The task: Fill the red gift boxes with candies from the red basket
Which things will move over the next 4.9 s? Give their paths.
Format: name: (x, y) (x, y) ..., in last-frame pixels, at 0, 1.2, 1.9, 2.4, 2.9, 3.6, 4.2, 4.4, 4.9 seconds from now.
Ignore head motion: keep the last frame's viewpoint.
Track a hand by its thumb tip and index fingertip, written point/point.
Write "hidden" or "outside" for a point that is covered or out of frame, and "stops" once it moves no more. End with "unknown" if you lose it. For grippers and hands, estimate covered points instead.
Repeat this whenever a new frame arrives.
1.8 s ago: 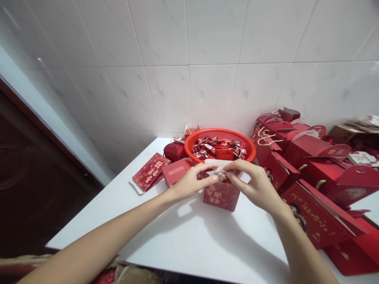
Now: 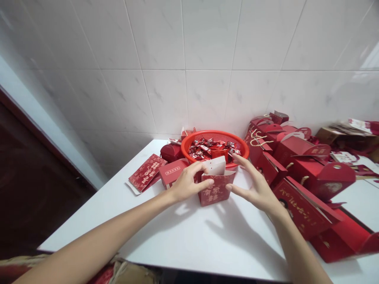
red floral gift box with gold characters: (216, 185) (215, 193) (217, 194) (212, 199) (218, 195) (220, 188) (220, 194) (219, 193) (221, 196)
left hand: (214, 180)/(208, 176) (212, 186)/(210, 155) (203, 189)/(213, 197) (197, 182)/(215, 175) (204, 169)/(213, 167) (208, 173)/(213, 161) (214, 185)/(216, 179) (216, 189)/(219, 177) (218, 189)/(219, 177)
right hand: (227, 183)/(231, 156) (237, 172)/(230, 166) (226, 203)/(230, 207) (225, 196)/(225, 190) (226, 181)/(230, 183) (229, 183)/(234, 181) (229, 185)/(234, 167) (224, 189)/(224, 177) (235, 179)/(234, 190)

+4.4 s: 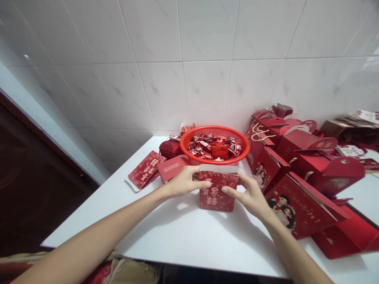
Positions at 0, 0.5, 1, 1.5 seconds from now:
red floral gift box with gold characters: (217, 189) (219, 193) (239, 180) (225, 200)
left hand: (213, 185)/(217, 173) (215, 185)/(217, 173) (201, 162)/(206, 156) (212, 181)/(215, 164)
right hand: (222, 186)/(222, 173) (233, 175)/(233, 187) (257, 165)/(253, 178) (240, 172)/(247, 190)

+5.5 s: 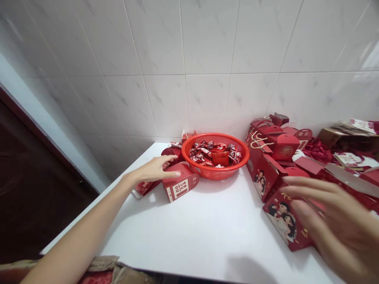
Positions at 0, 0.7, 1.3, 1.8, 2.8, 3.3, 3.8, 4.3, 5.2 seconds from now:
small red gift box with rounded handle flaps: (180, 181) (201, 189) (207, 191) (201, 203) (214, 191) stops
white candy packet with red border: hidden hidden hidden hidden hidden hidden (232, 156) (237, 173) (235, 172)
left hand: (180, 174)/(178, 157) (198, 207)/(212, 165) (202, 185)/(206, 185) (186, 216)/(198, 168) (200, 151)/(204, 151) (202, 155)/(206, 146) (237, 161)/(236, 149) (239, 183)/(244, 162) (232, 167)/(233, 163)

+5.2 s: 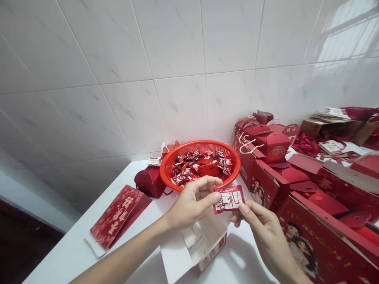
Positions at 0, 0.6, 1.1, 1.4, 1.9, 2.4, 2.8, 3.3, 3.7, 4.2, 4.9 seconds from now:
white candy packet with red border: (228, 199) (228, 199) (229, 199) (233, 203) (250, 211) (257, 222) (255, 221) (255, 219) (255, 220) (253, 215) (254, 215)
handful of red wrapped candies: hidden hidden hidden hidden hidden hidden hidden hidden hidden (202, 178) (200, 165)
left hand: (223, 194)/(224, 185) (225, 194)/(225, 186) (226, 194)/(226, 186) (230, 196)/(231, 186) (204, 186)/(208, 176) (197, 189)/(205, 184) (200, 167)/(204, 168) (200, 165)/(198, 172) (200, 191)/(206, 183) (202, 185)/(206, 182) (207, 172)/(205, 163)
right hand: (241, 206)/(235, 219) (243, 206)/(235, 220) (245, 205)/(235, 222) (242, 208)/(244, 223) (259, 206)/(255, 208) (257, 204)/(265, 218) (256, 204)/(263, 217) (255, 202)/(260, 213) (255, 203)/(262, 216) (255, 200)/(260, 212) (255, 199)/(260, 212)

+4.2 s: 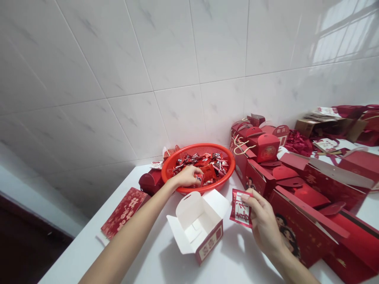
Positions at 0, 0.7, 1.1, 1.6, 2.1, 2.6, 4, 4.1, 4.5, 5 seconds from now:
small red gift box with rounded handle flaps: (199, 228) (199, 228) (199, 228) (199, 235) (194, 234) (186, 244) (185, 250) (185, 252) (185, 252) (188, 250)
white candy packet with red border: (242, 207) (242, 207) (242, 209) (228, 196) (187, 228) (187, 228) hidden hidden hidden hidden
handful of red wrapped candies: (198, 177) (195, 165) (196, 188) (187, 251) (187, 251) (187, 251) hidden hidden hidden hidden
left hand: (199, 184)/(203, 182) (203, 172)/(201, 164) (200, 196)/(203, 189) (189, 216)/(197, 208) (185, 223)/(190, 206) (170, 234)/(189, 202) (182, 237)/(181, 216) (183, 238)/(180, 223) (185, 227)/(186, 231) (188, 247)/(187, 228)
right hand: (240, 194)/(247, 205) (240, 193)/(246, 204) (239, 195)/(245, 206) (235, 186)/(234, 191) (216, 194)/(217, 195) (206, 225)/(206, 216) (193, 251)/(190, 240) (194, 252)/(190, 239) (195, 237)/(192, 224) (193, 237)/(194, 220)

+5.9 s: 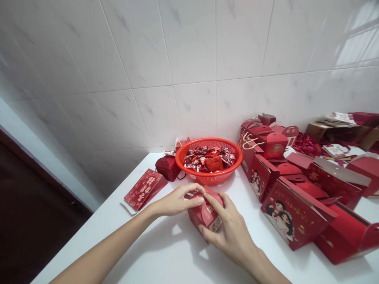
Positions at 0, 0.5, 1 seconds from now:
small red gift box with rounded handle flaps: (207, 213) (318, 130) (281, 152)
left hand: (206, 199)/(207, 197) (203, 190)/(206, 192) (202, 196)/(203, 195)
right hand: (206, 226)/(202, 192) (308, 133)/(333, 105) (272, 154)/(280, 143)

